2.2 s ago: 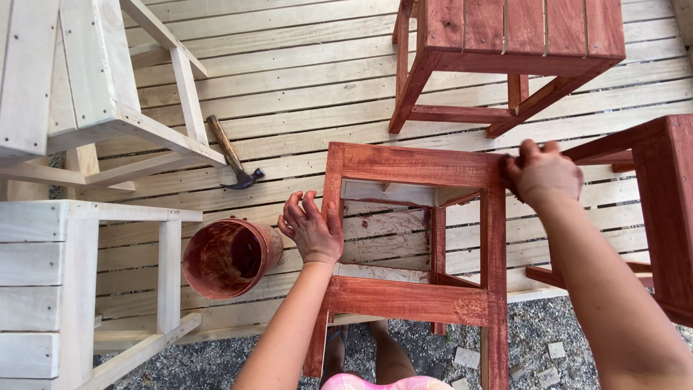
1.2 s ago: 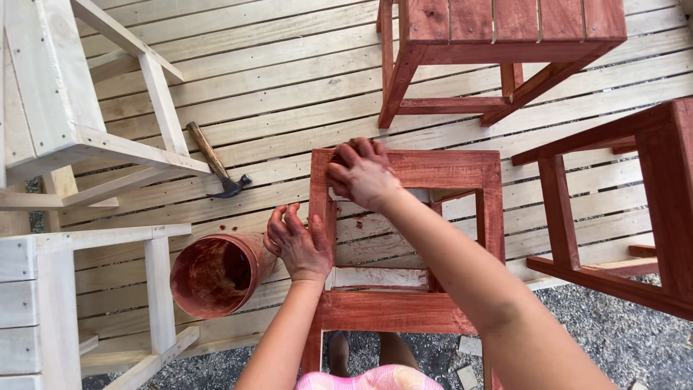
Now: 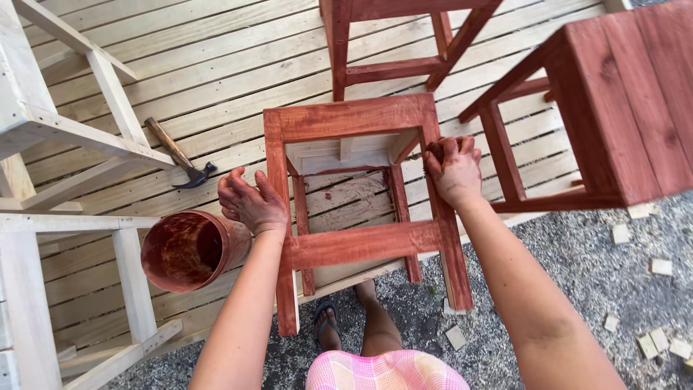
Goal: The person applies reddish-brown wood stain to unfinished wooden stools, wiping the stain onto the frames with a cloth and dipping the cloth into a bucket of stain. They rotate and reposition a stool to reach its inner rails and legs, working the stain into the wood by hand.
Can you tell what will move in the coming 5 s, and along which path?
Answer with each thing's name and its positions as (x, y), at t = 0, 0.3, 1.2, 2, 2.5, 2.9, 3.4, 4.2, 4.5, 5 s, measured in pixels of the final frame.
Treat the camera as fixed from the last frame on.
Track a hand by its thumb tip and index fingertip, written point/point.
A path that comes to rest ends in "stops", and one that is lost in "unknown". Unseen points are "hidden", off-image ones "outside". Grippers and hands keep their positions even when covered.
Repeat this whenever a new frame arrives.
stain-soaked reddish-brown cloth: (440, 155) (453, 205) (449, 217) (305, 237) (262, 195) (260, 100) (273, 119) (293, 253) (294, 292) (385, 279)
left hand: (262, 172)/(242, 170) (245, 190)/(225, 188) (222, 226)/(207, 225) (170, 260)/(159, 258) (166, 252)/(156, 251) (158, 250)/(151, 250) (159, 245)/(153, 244) (188, 284)/(182, 282) (234, 272)/(235, 270) (270, 246)/(272, 241)
right hand: (426, 157)/(440, 145) (440, 208)/(454, 196) (432, 218)/(446, 204) (272, 245)/(279, 234) (255, 173)/(259, 162) (253, 75)/(258, 66) (262, 131)/(262, 116) (274, 267)/(272, 258) (282, 317)/(271, 307) (404, 262)/(396, 249)

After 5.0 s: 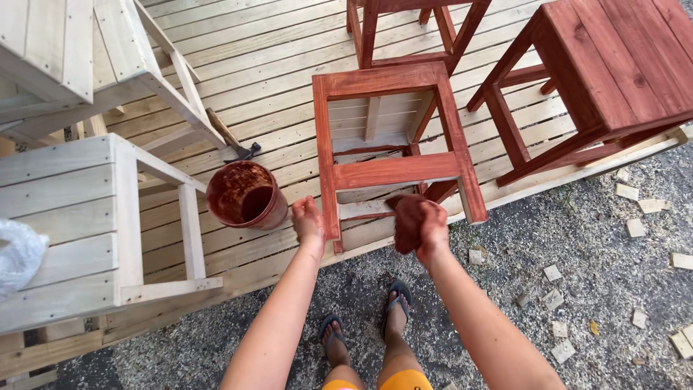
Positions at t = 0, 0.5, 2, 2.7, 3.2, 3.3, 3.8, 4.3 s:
stain-soaked reddish-brown cloth: (408, 222) (416, 199) (358, 210) (349, 211) (350, 211) (352, 212) (348, 213) (432, 203)
left hand: (310, 189)/(311, 192) (341, 199)/(317, 187) (338, 205)/(319, 193) stops
right hand: (425, 202)/(417, 197) (434, 197)/(423, 187) (347, 203)/(354, 200) (340, 208)/(343, 199) (341, 201)/(340, 199) (341, 202)/(340, 201) (341, 206)/(341, 202) (454, 187)/(441, 181)

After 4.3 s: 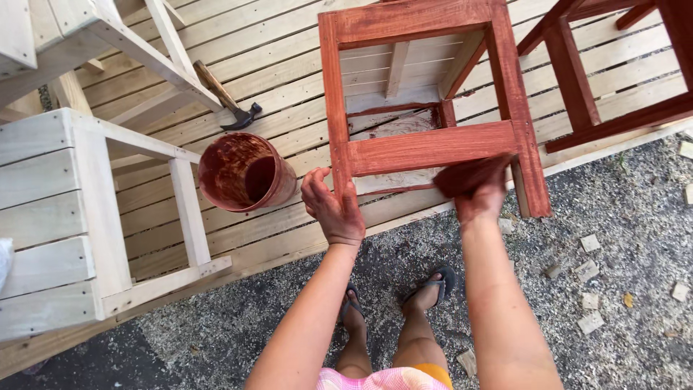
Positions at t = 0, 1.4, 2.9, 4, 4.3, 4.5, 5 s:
stain-soaked reddish-brown cloth: (470, 177) (357, 197) (414, 199) (460, 192) (478, 192) (482, 194) (475, 233)
left hand: (352, 184)/(327, 171) (336, 184)/(319, 174) (425, 198)/(406, 176) (469, 170)/(462, 168) (482, 157)/(475, 157) (487, 166)/(474, 154) (482, 204)/(488, 191)
right hand: (501, 159)/(483, 149) (357, 178)/(349, 171) (429, 185)/(406, 184) (539, 149)/(519, 153) (539, 150)/(514, 156) (548, 143)/(517, 145) (553, 137)/(526, 141)

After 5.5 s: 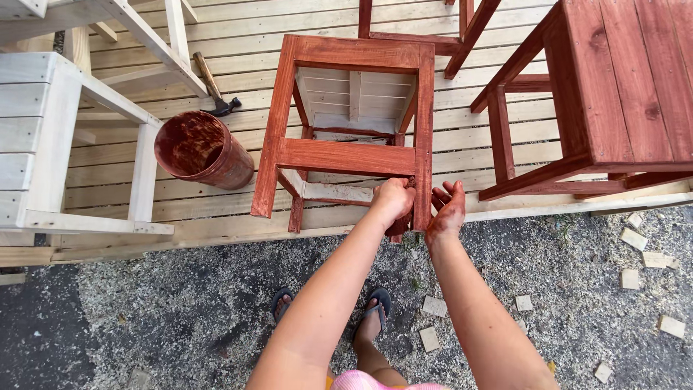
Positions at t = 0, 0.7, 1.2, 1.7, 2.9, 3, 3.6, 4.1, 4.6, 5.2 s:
stain-soaked reddish-brown cloth: (400, 222) (403, 222) (396, 247) (371, 206) (307, 190) (311, 191) (354, 201) (348, 210) (360, 218) (359, 196)
left hand: (412, 191)/(404, 180) (406, 200)/(406, 184) (402, 221)/(412, 213) (368, 183)/(376, 166) (295, 184)/(276, 154) (296, 184)/(278, 155) (341, 219)/(346, 184) (354, 169)/(356, 165) (301, 175)/(286, 156) (299, 191)/(279, 161)
right hand: (462, 185)/(446, 183) (461, 182)/(445, 182) (447, 172)/(444, 170) (396, 190)/(367, 180) (320, 174)/(310, 166) (328, 173)/(318, 166) (378, 190)/(374, 201) (370, 214)/(353, 212) (403, 220)/(385, 196) (366, 202)/(374, 181)

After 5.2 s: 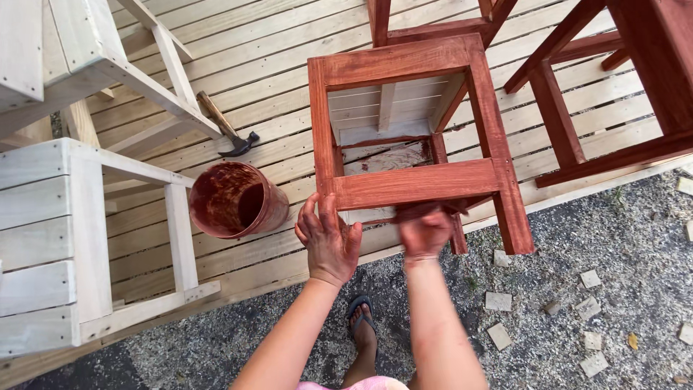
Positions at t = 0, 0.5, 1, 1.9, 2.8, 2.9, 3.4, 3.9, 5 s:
stain-soaked reddish-brown cloth: (420, 212) (366, 219) (460, 203) (358, 219) (359, 221) (358, 220) stops
right hand: (431, 218)/(433, 192) (403, 227)/(392, 194) (476, 212)/(484, 175) (365, 242)/(348, 211) (366, 251)/(345, 219) (363, 244)/(343, 216) (356, 230)/(340, 217) (359, 238)/(342, 216) (359, 220)/(351, 218)

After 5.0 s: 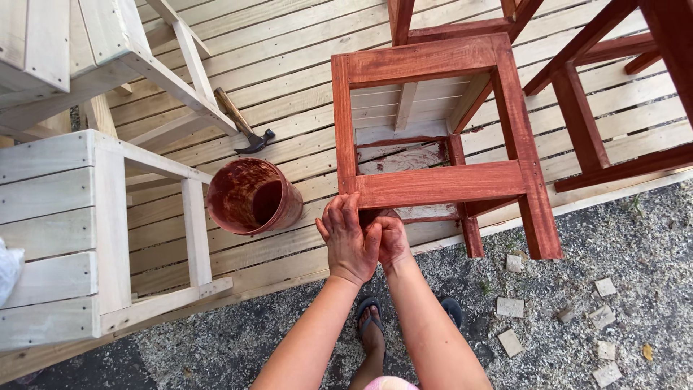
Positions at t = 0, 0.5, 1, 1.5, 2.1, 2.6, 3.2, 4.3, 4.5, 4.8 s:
stain-soaked reddish-brown cloth: (370, 217) (382, 219) (449, 211) (477, 218) (482, 222) (474, 220) (475, 226) (449, 210) (480, 159) (464, 207)
right hand: (374, 220)/(366, 219) (401, 238)/(383, 198) (486, 206)/(488, 172) (494, 227)/(501, 202) (475, 241)/(486, 230) (481, 219)/(492, 205) (489, 232)/(482, 208) (494, 221)/(510, 176) (491, 198)/(500, 164) (501, 226)/(505, 181)

